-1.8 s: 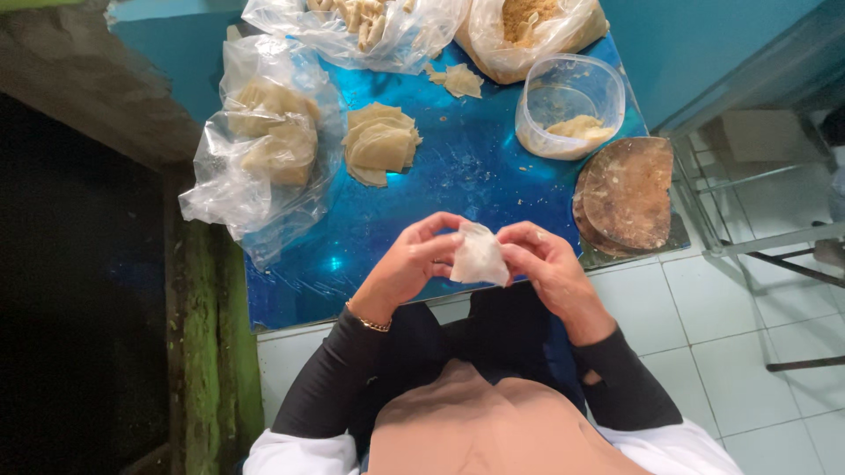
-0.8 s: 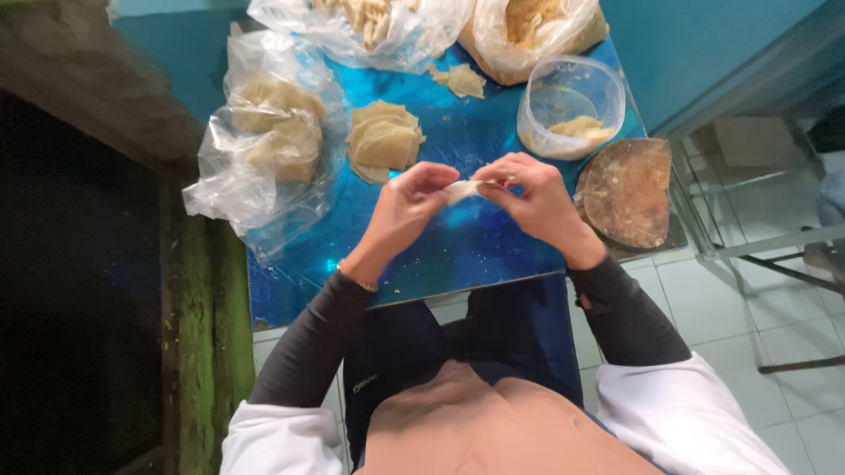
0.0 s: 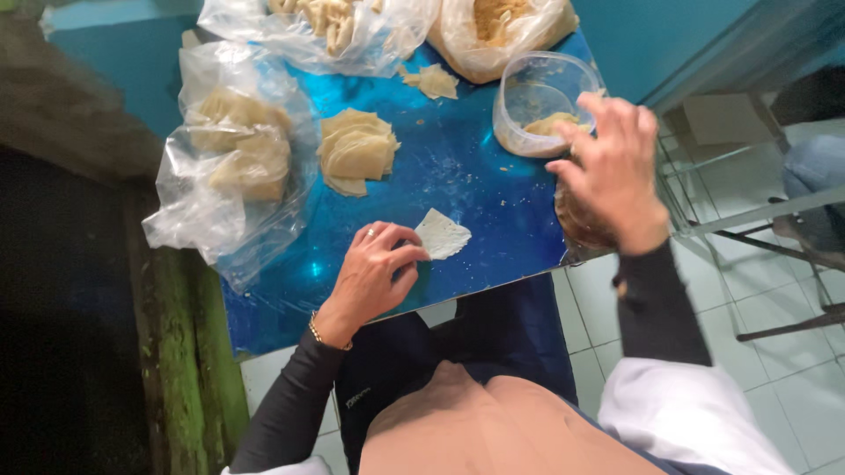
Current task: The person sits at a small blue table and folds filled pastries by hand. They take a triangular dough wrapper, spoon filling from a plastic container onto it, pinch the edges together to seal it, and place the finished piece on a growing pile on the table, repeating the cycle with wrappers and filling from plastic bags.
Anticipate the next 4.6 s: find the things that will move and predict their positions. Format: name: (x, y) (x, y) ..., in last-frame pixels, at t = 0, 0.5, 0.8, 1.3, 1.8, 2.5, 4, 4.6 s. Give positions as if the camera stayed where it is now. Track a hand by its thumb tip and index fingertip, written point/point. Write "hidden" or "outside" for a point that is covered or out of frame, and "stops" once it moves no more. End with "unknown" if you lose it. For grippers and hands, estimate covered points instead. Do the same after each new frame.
left hand: (412, 268)/(422, 261) (416, 273)/(424, 262) (415, 276)/(423, 265) (416, 275)/(423, 260) (417, 277)/(423, 265) (426, 280)/(429, 268) (416, 265)/(418, 257) (415, 262)/(417, 256)
right hand: (552, 168)/(557, 134) (576, 145)/(575, 140) (570, 177)/(550, 142) (481, 221)/(441, 210) (491, 233)/(458, 230) (506, 47)/(500, 35) outside outside

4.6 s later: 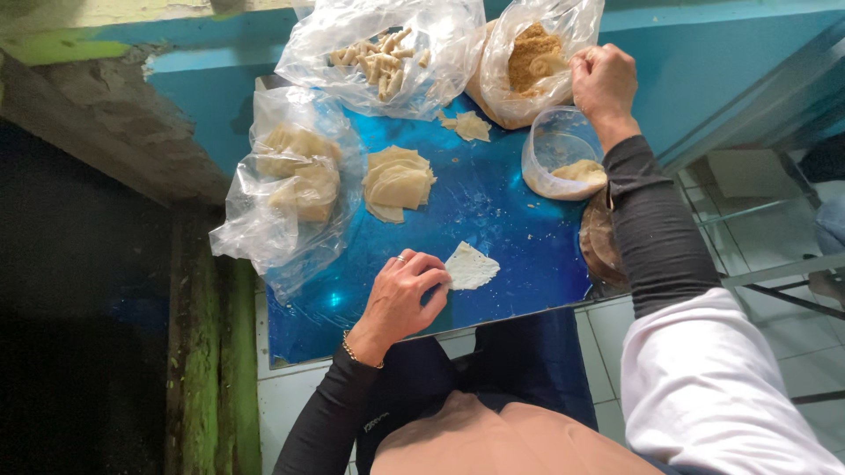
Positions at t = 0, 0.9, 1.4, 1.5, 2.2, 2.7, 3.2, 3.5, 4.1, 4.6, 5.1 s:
small plastic spoon: (551, 63) (552, 60) (552, 68) (551, 70) (485, 248) (478, 259) (477, 260) (478, 262) (531, 140) hidden hidden
left hand: (442, 289)/(445, 283) (442, 288)/(444, 284) (441, 289)/(442, 284) (442, 290)/(443, 283) (438, 289)/(443, 277) (449, 296)/(468, 266) (451, 297)/(469, 268) (455, 299)/(470, 270) (433, 281)/(440, 269) (436, 282)/(428, 273) (444, 275)/(435, 273)
right hand: (575, 58)/(574, 59) (577, 58)/(579, 59) (574, 62)/(574, 64) (574, 61)/(574, 62) (511, 242)/(506, 239) (499, 255)/(493, 249) (501, 256)/(494, 247) (504, 259)/(495, 250) (566, 144)/(561, 146) (537, 123)/(541, 109) (488, 264)/(492, 258)

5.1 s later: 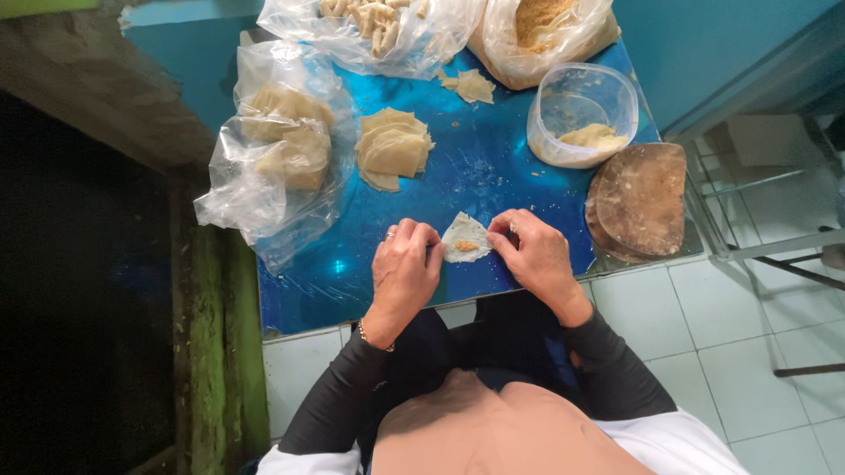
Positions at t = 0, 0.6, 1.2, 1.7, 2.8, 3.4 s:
small pale dough wrapper: (465, 240) (465, 239) (464, 232) (462, 229) (457, 217) (456, 213)
left hand: (443, 247)/(433, 244) (460, 259)/(454, 242) (459, 248)/(455, 245) (457, 246)/(454, 243) (455, 225)/(450, 215) (458, 217)/(449, 216)
right hand: (489, 235)/(493, 229) (480, 257)/(481, 233) (469, 248)/(473, 241) (470, 253)/(470, 243) (468, 227)/(463, 215) (463, 223)/(462, 210)

